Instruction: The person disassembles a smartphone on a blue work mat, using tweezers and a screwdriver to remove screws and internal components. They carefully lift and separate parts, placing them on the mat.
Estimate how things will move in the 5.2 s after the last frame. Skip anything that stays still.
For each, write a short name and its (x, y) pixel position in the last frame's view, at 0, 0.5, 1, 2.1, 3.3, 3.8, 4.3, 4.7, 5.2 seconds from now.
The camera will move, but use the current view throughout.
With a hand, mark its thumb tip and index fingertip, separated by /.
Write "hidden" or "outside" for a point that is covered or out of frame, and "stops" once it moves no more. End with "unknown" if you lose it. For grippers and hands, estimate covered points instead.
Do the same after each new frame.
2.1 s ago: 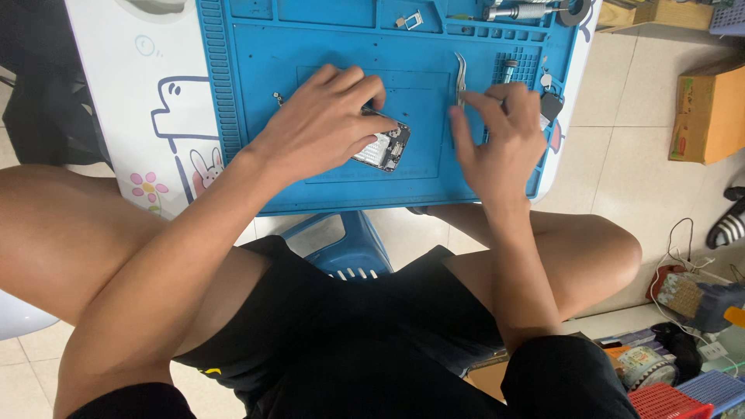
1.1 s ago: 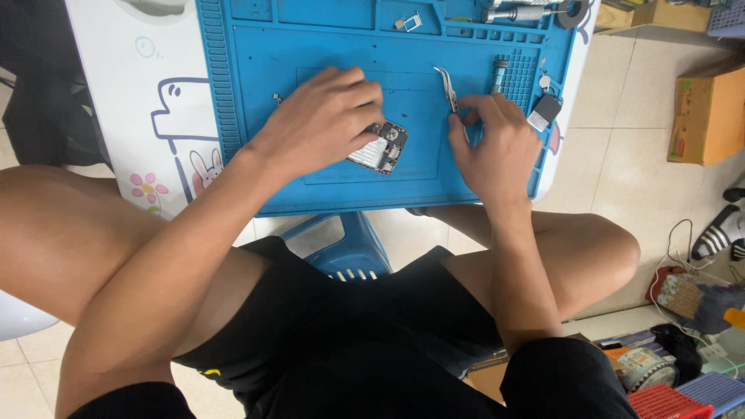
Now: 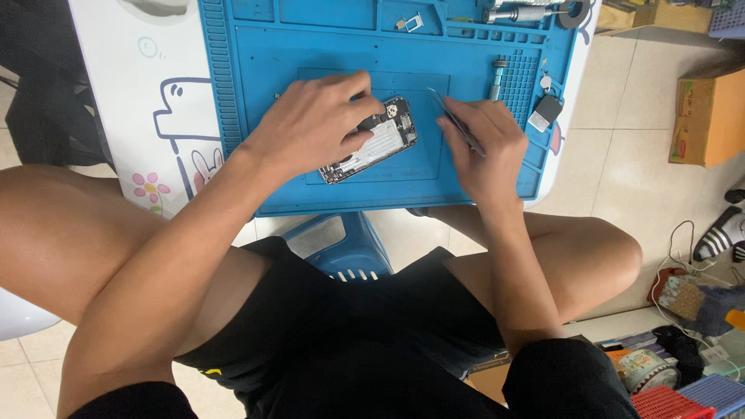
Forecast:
curved metal tweezers: (459, 123) (431, 151) (430, 141) (427, 140) (441, 133) (435, 131) (462, 125) (471, 96) (468, 94)
left hand: (368, 134)/(374, 110) (368, 137)/(377, 104) (370, 139)/(379, 106) (371, 137)/(377, 107) (368, 137)/(372, 107) (369, 136)/(373, 109) (367, 139)/(371, 111) (364, 136)/(373, 130) (384, 125)/(379, 126)
right hand: (442, 117)/(447, 103) (415, 135)/(406, 135) (413, 130)/(404, 129) (409, 131)/(402, 119) (424, 120)/(410, 127) (418, 118)/(407, 117) (453, 114)/(441, 120) (455, 101)/(460, 82) (455, 108)/(459, 98)

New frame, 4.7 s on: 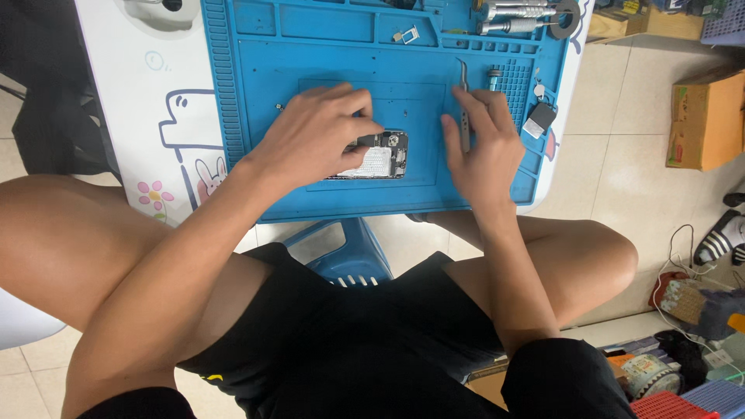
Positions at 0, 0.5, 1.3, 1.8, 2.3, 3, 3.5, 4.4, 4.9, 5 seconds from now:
teal precision screwdriver: (494, 83) (494, 83) (498, 102) (445, 125) (390, 127) (382, 127) (376, 128) (373, 134) (361, 135) (363, 134)
left hand: (362, 145)/(370, 139) (381, 134)/(376, 135) (383, 121)/(376, 130) (385, 119)/(384, 122) (382, 119)/(383, 124) (383, 119)/(381, 123) (383, 120)/(380, 126) (384, 123)/(381, 126) (358, 151)/(363, 125) (359, 154)/(361, 126)
right hand: (449, 111)/(454, 92) (450, 117)/(453, 108) (498, 103)/(502, 84) (444, 132)/(481, 107) (410, 133)/(429, 118) (409, 133)/(427, 117) (406, 133)/(423, 117) (388, 136)/(405, 126) (389, 136)/(395, 130) (397, 136)/(402, 126)

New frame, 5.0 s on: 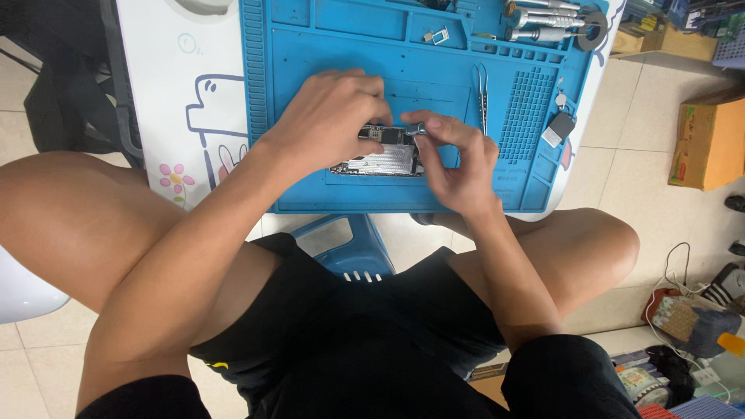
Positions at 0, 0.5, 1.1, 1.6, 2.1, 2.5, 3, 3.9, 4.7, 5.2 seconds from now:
right hand: (423, 135)/(431, 125) (421, 134)/(434, 132) (422, 131)/(439, 122) (415, 134)/(435, 134) (423, 129)/(433, 126) (414, 132)/(427, 114) (417, 128)/(430, 110) (408, 130)/(430, 121) (410, 131)/(430, 120) (416, 128)/(435, 117)

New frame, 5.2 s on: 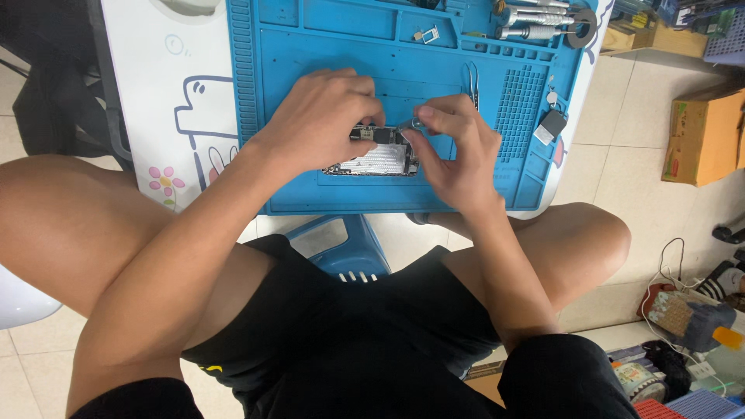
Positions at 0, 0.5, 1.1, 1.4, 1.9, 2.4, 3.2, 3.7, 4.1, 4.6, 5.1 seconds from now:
right hand: (408, 128)/(426, 117) (410, 128)/(418, 124) (413, 132)/(428, 125) (405, 129)/(429, 122) (409, 130)/(430, 116) (406, 128)/(424, 119) (404, 127)/(419, 122) (405, 130)/(439, 122) (403, 131)/(439, 123) (401, 132)/(429, 129) (403, 131)/(406, 115)

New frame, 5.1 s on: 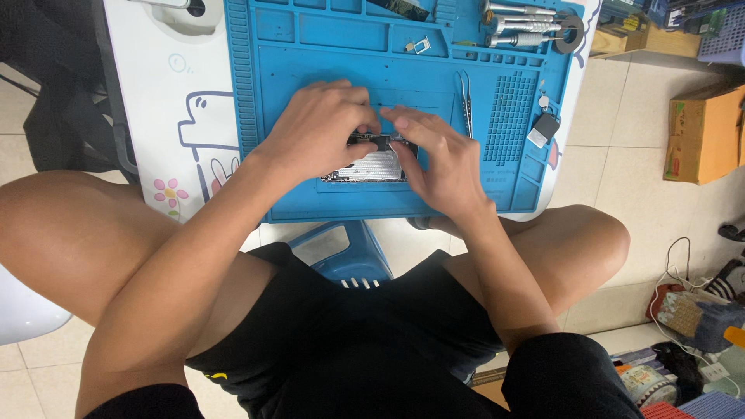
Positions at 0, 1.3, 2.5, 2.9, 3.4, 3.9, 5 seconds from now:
teal precision screwdriver: (399, 135) (401, 132) (403, 134) (395, 139) (393, 132) (408, 134) (411, 125)
left hand: (375, 145)/(372, 132) (376, 147)/(372, 134) (370, 146)/(370, 132) (371, 147)/(370, 132) (368, 162)/(367, 135) (371, 153)/(368, 135) (376, 146)/(364, 135)
right hand: (396, 137)/(398, 122) (392, 138)/(410, 120) (393, 137)/(405, 112) (386, 137)/(398, 121) (385, 144)/(395, 124) (397, 134)/(416, 118) (395, 134)/(419, 105)

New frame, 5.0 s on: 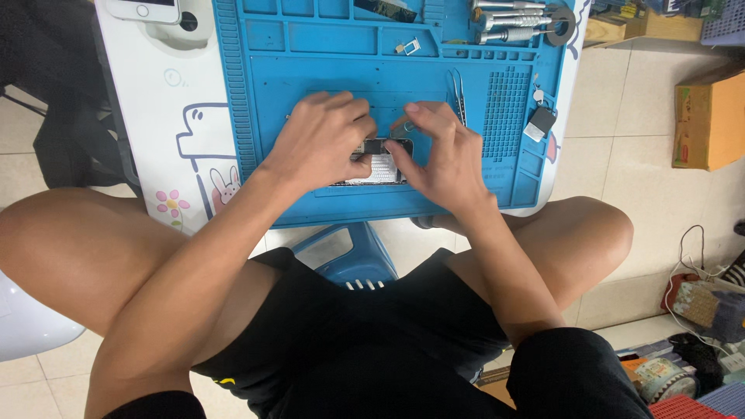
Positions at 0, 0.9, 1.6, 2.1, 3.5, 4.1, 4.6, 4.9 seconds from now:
teal precision screwdriver: (402, 127) (395, 131) (391, 132) (394, 131) (393, 129) (387, 132) (386, 138) (387, 139)
right hand: (387, 136)/(407, 106) (389, 138)/(385, 117) (385, 138)/(379, 109) (392, 137)/(391, 109) (385, 137)/(386, 108) (390, 140)/(380, 115) stops

